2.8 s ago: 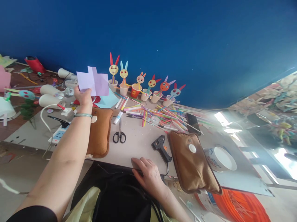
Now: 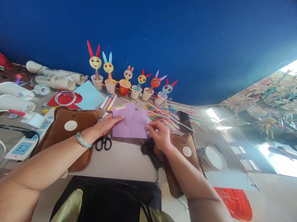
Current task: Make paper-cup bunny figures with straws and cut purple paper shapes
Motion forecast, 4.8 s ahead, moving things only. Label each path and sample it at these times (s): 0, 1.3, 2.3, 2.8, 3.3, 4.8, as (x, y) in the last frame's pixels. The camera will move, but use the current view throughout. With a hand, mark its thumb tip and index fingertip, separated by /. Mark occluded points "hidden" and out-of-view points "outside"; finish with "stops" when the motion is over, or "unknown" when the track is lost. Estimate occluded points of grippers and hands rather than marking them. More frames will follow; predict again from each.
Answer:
purple paper sheet: (130, 122) (125, 108) outside (73, 210) hidden outside
black hot glue gun: (150, 151) (149, 150) (85, 168) hidden hidden hidden
left hand: (126, 117)/(126, 117) (117, 105)/(118, 104) (77, 205)/(86, 200) (48, 202)/(60, 189) unknown
right hand: (146, 124)/(148, 127) (154, 161)/(157, 159) (88, 202)/(90, 182) unknown

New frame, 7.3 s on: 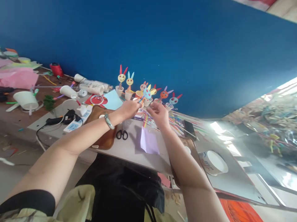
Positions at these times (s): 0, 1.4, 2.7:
left hand: (138, 108)/(139, 109) (137, 113)/(139, 114) (112, 89)/(110, 87)
right hand: (146, 108)/(150, 103) (142, 101)/(142, 102) (138, 108)/(136, 108)

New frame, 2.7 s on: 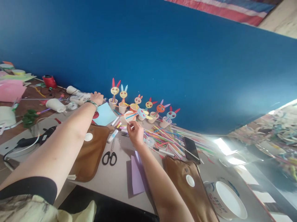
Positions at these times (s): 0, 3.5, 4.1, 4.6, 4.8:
paper-cup bunny with blue face and yellow ears: (134, 115) (135, 114) (132, 115) (131, 115) (127, 113)
left hand: (104, 101)/(103, 99) (123, 121)/(126, 115) (129, 114)/(128, 115) (126, 116)/(125, 116) (123, 113)/(122, 115)

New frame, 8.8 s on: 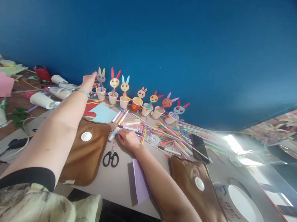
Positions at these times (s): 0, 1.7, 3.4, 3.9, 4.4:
purple paper sheet: (140, 182) (140, 182) (140, 182) (140, 182) (135, 178)
left hand: (97, 73)/(97, 78) (98, 87)/(97, 90) (98, 106)/(96, 102) (137, 167)/(128, 162) (130, 163)/(127, 161)
right hand: (119, 136)/(117, 136) (120, 135)/(117, 135) (119, 135)/(117, 135) (127, 127)/(125, 125) (128, 122)/(126, 120)

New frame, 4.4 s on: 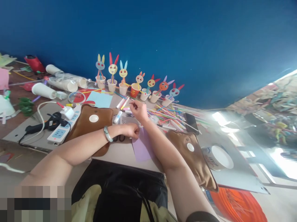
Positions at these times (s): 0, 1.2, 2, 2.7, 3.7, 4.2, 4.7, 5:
purple paper sheet: (142, 146) (141, 132) (140, 129) (140, 127) (142, 121) (141, 122) (140, 138) (143, 139)
left hand: (136, 138)/(133, 136) (144, 125)/(142, 126) (143, 120)/(142, 120) (140, 113)/(138, 117) (138, 115)/(139, 110) (133, 114)/(134, 109) (140, 136)/(138, 136) (144, 150)/(142, 142)
right hand: (131, 105)/(128, 104) (150, 126)/(151, 127) (147, 128)/(146, 129) (149, 125)/(149, 123) (154, 122)/(154, 115) (151, 125)/(149, 125) (148, 132)/(145, 131) (160, 120)/(159, 120)

